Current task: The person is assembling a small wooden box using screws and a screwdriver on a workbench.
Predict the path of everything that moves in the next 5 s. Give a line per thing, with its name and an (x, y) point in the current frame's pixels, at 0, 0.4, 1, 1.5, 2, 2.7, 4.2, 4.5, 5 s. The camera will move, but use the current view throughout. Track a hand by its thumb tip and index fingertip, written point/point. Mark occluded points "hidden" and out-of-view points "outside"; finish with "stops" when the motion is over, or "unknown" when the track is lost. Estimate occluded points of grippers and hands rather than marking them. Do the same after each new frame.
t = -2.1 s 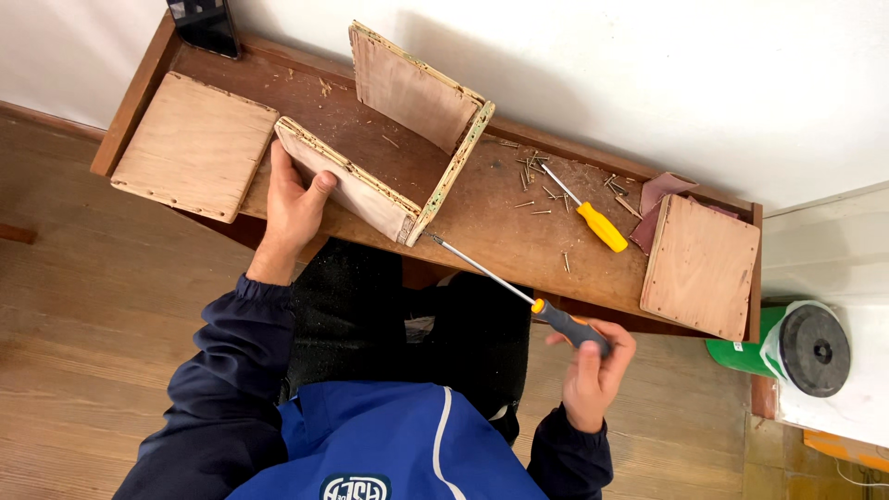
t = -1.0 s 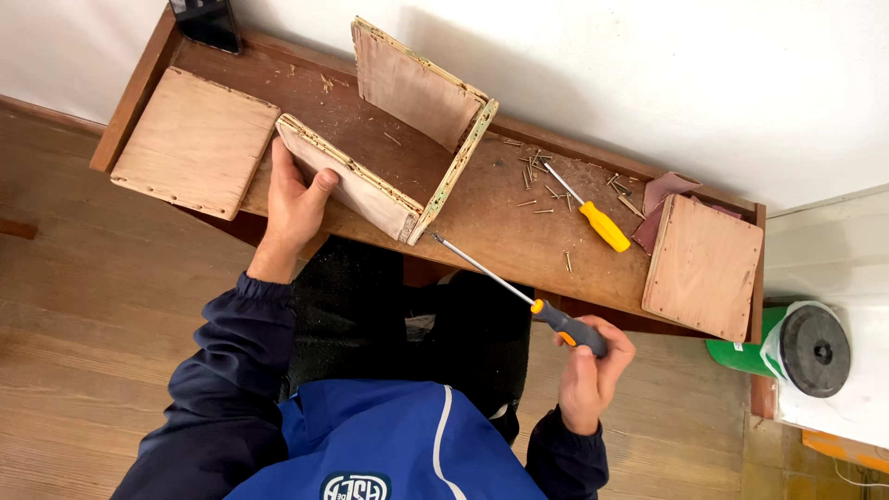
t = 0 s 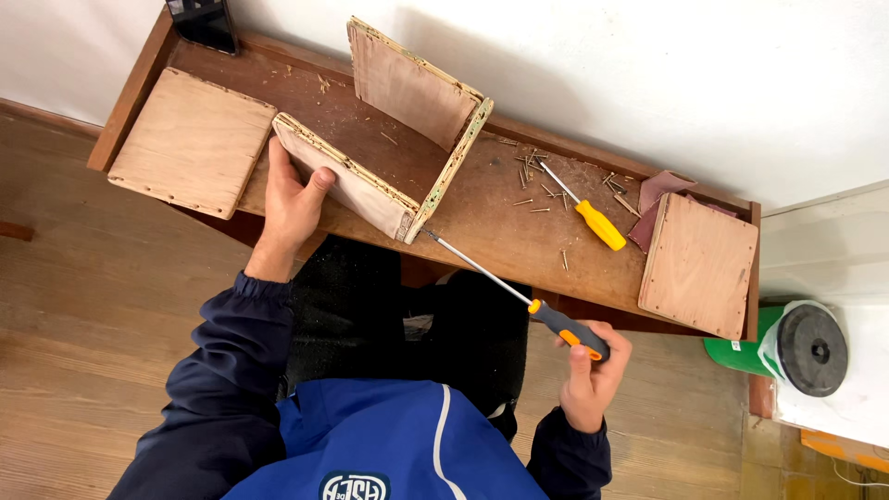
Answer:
left hand: (328, 171)/(307, 137) (328, 172)/(307, 133) (338, 172)/(311, 145) (337, 172)/(311, 146) (337, 169)/(311, 145) (345, 173)/(316, 148) (346, 173)/(316, 144) (342, 172)/(315, 145) (350, 175)/(318, 151)
right hand: (580, 348)/(591, 332) (541, 350)/(588, 325) (571, 326)/(588, 307) (554, 330)/(570, 294) (547, 327)/(549, 300) (557, 312)/(573, 293) (548, 314)/(565, 291) (544, 311)/(541, 334) (548, 313)/(548, 336)

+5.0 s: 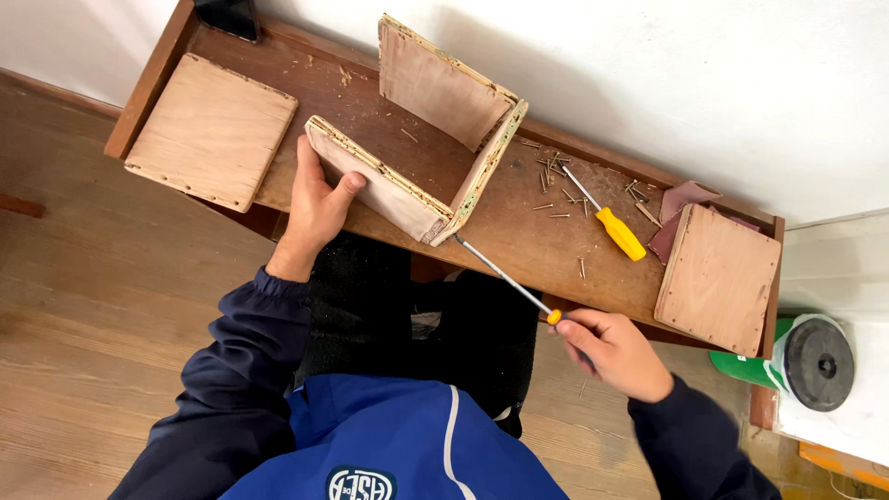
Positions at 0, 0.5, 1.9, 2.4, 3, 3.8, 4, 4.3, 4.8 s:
gray and orange screwdriver: (554, 317) (559, 312) (559, 309) (557, 312) (557, 311) (573, 296) (571, 297) (571, 298) (567, 303)
right hand: (562, 323)/(560, 346) (556, 323)/(563, 312) (555, 325)/(566, 297) (568, 326)/(557, 333) (568, 318)/(569, 347) (573, 308)/(594, 286) (573, 312)/(590, 295) (571, 314)/(590, 296) (567, 319)/(587, 306)

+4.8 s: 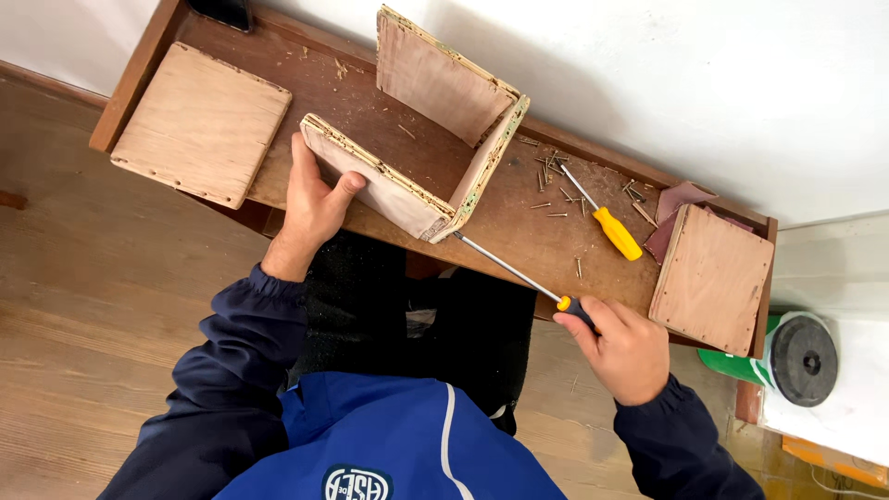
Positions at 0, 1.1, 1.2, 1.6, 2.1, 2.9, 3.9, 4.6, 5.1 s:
three-sided plywood box frame: (433, 128) (429, 125) (430, 125) (430, 124) (429, 124) (425, 149) (438, 143) stops
gray and orange screwdriver: (564, 303) (557, 308) (558, 309) (555, 314) (560, 316) (534, 308) (505, 241) (494, 296) (498, 299)
square plywood panel: (201, 125) (201, 125) (201, 125) (201, 125) (201, 125) (201, 125) (201, 125) (198, 125) (189, 145)
left hand: (365, 175)/(326, 142) (364, 171)/(325, 140) (364, 171)/(326, 140) (364, 169)/(324, 139) (362, 179)/(327, 144) (399, 242)/(366, 227) (477, 260)/(470, 226) (271, 208)/(221, 169) (164, 193)/(130, 176)
right hand: (563, 319)/(583, 305) (554, 318)/(568, 298) (553, 317)/(561, 300) (554, 312)/(564, 335) (564, 317)/(558, 325) (528, 310)/(521, 302) (498, 242)/(499, 229) (497, 303)/(490, 287) (509, 312)/(503, 283)

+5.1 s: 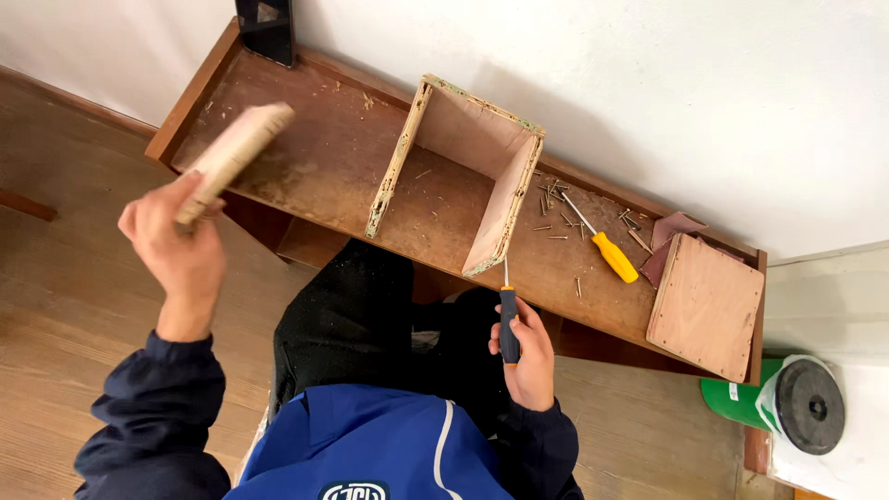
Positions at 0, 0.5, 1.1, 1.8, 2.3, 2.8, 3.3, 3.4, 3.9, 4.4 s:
three-sided plywood box frame: (460, 169) (460, 169) (460, 169) (460, 169) (460, 169) (457, 150) (465, 144) (464, 146) (465, 144) (392, 127)
gray and orange screwdriver: (507, 292) (527, 272) (517, 248) stops
square plywood panel: (233, 158) (238, 192) (292, 225) (404, 318) (432, 265) (440, 236) (450, 234) (452, 236) (450, 234) (451, 205)
left hand: (213, 195)/(190, 176) (142, 190)/(164, 179) (183, 208)/(215, 198) (340, 268)/(355, 254) (362, 259)/(358, 228) (387, 246)/(363, 214) (395, 238)/(384, 210) (389, 239)/(383, 211) (405, 216)/(411, 189) (405, 236)/(400, 211)
right hand: (515, 321)/(509, 296) (525, 308)/(532, 286) (510, 289)/(522, 267) (468, 322)/(469, 307) (472, 283)/(493, 266) (477, 265)/(499, 250) (485, 249)/(514, 237) (486, 248)/(513, 236) (488, 249)/(521, 234) (496, 185)/(507, 164)

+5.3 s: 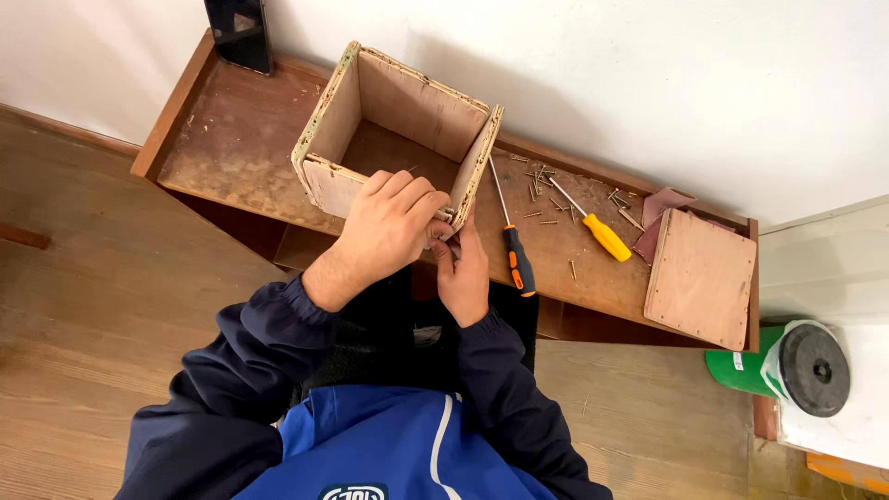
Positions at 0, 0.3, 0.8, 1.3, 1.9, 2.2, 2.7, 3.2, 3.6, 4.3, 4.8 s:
three-sided plywood box frame: (392, 136) (390, 134) (389, 136) (392, 133) (387, 139) (383, 138) (351, 164) (381, 114) (376, 113) stops
square plywood panel: (476, 167) (477, 166) (475, 165) (476, 162) (476, 153) (472, 156) (448, 200) (460, 174) (452, 166) (462, 154) (461, 151)
left hand: (458, 227)/(441, 202) (459, 225)/(443, 202) (460, 223)/(445, 200) (462, 221)/(444, 196) (457, 221)/(442, 199) (450, 216)/(434, 189) (437, 137)/(447, 131) (369, 178)/(366, 209) (440, 122)/(433, 139) (434, 162)/(413, 206) (433, 162)/(414, 202)
right hand: (434, 241)/(474, 203) (437, 240)/(473, 202) (433, 242)/(471, 204) (432, 244)/(466, 213) (437, 236)/(452, 186) (428, 226)/(453, 201) (440, 157)/(438, 154) (466, 98)/(470, 113) (458, 82)/(464, 106) (470, 77)/(464, 99) (473, 69)/(460, 90)

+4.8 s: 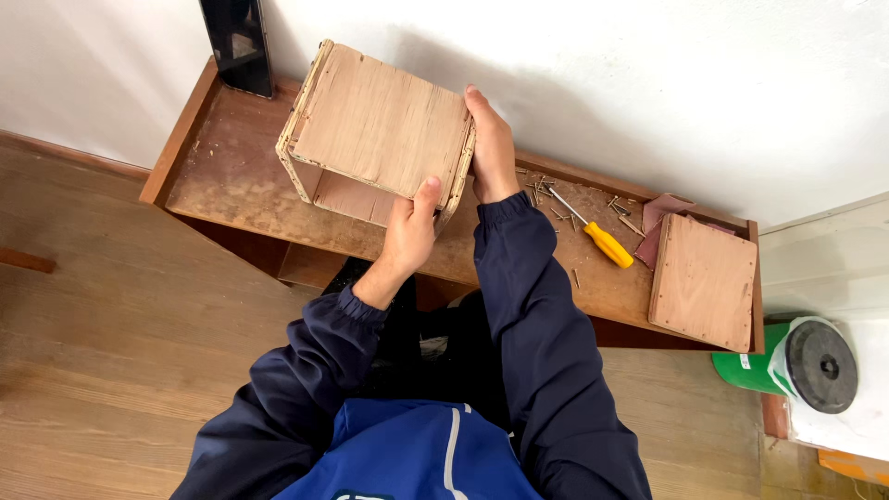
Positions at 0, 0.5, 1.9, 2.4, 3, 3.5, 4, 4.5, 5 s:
left hand: (433, 179)/(416, 218) (450, 186)/(447, 205) (455, 185)/(451, 152) (453, 190)/(440, 157) (454, 192)/(443, 163) (459, 191)/(448, 163) (460, 186)/(446, 159) (456, 191)/(441, 154) (457, 188)/(442, 152)
right hand: (469, 88)/(457, 108) (480, 88)/(465, 118) (491, 142)/(482, 117) (442, 223)/(470, 175) (443, 215)/(468, 171) (443, 216)/(466, 167) (445, 218)/(465, 168) (462, 228)/(474, 186) (544, 227)/(544, 213)

